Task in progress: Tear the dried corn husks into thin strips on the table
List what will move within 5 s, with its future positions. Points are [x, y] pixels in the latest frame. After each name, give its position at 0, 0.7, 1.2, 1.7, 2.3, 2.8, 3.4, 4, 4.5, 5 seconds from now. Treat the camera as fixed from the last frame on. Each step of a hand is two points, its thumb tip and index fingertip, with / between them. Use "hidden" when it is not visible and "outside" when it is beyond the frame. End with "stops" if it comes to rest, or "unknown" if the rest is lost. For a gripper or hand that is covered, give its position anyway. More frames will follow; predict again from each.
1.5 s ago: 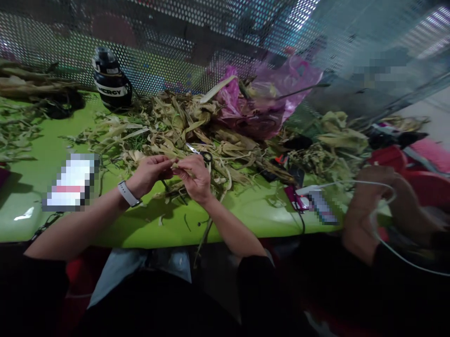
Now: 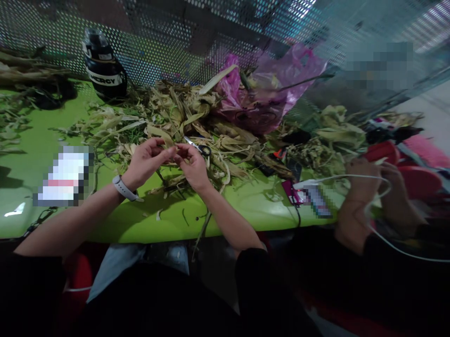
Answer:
corn husk strip on a thin green stem: [174, 154] [176, 156] [181, 155] [188, 156] [190, 161] [183, 159] [171, 149] stops
left hand: [176, 151]/[172, 147] [179, 165]/[175, 155] [185, 163]/[175, 162] [185, 171]/[178, 174] [184, 185]/[179, 183] [179, 163]/[174, 163] [175, 156]/[170, 157] [173, 155]/[169, 155] [173, 157]/[173, 157] [172, 151]/[171, 156]
right hand: [174, 155]/[175, 147] [180, 151]/[182, 155] [182, 148]/[185, 153] [196, 139]/[195, 143] [199, 138]/[193, 144] [199, 148]/[197, 140] [174, 160]/[172, 159] [173, 161]/[171, 159] [175, 164]/[172, 162] [177, 163]/[175, 165]

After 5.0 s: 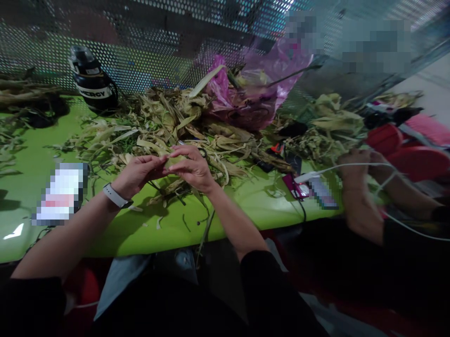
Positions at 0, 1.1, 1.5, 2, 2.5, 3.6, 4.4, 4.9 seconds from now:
left hand: [165, 159]/[165, 164] [168, 165]/[164, 162] stops
right hand: [171, 171]/[169, 173] [172, 166]/[173, 167] [171, 162]/[175, 161] [171, 167]/[172, 166] [170, 166]/[173, 165] [169, 163]/[174, 153] [174, 159]/[176, 157] [170, 162]/[175, 159]

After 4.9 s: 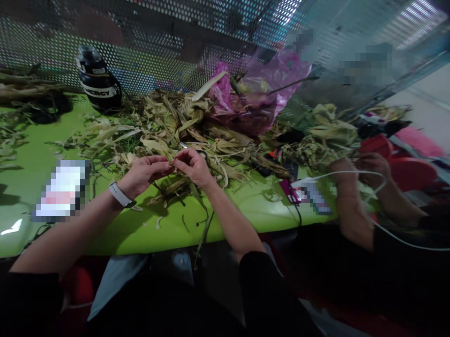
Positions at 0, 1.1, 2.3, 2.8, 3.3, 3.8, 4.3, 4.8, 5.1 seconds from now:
right hand: [173, 162]/[177, 160] [175, 167]/[173, 165] [171, 163]/[174, 162] [171, 164]/[177, 164] [173, 164]/[179, 157] [173, 166]/[172, 150] [175, 166]/[175, 153] [179, 167]/[174, 166] [180, 168]/[173, 168]

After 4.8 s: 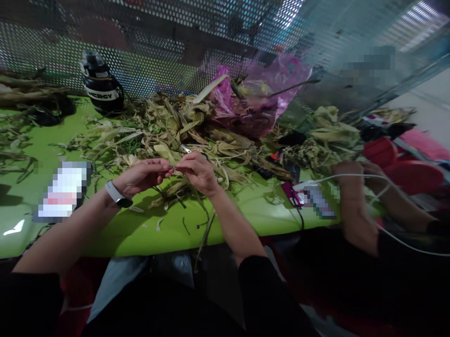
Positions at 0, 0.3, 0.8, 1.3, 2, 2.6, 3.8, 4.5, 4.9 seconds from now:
right hand: [180, 169]/[175, 168] [181, 170]/[173, 170] [180, 167]/[177, 166] [179, 166]/[179, 165] [180, 162]/[182, 166] [176, 166]/[181, 172] [178, 168]/[174, 167] [176, 164]/[180, 161] [177, 165]/[180, 157]

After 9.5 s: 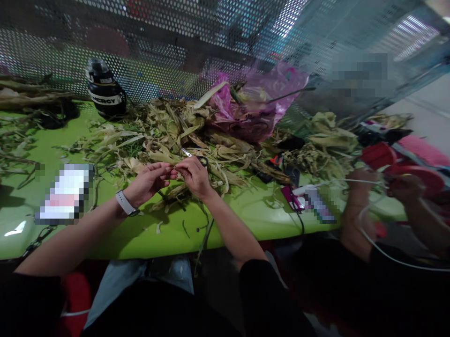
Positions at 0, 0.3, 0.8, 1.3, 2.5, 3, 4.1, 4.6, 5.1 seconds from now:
right hand: [178, 170]/[175, 169] [177, 167]/[178, 164] [178, 168]/[177, 160] [176, 170]/[173, 169] [177, 170]/[175, 167] [177, 167]/[177, 168] [177, 169]/[176, 169] [177, 168]/[180, 159] [176, 170]/[174, 166]

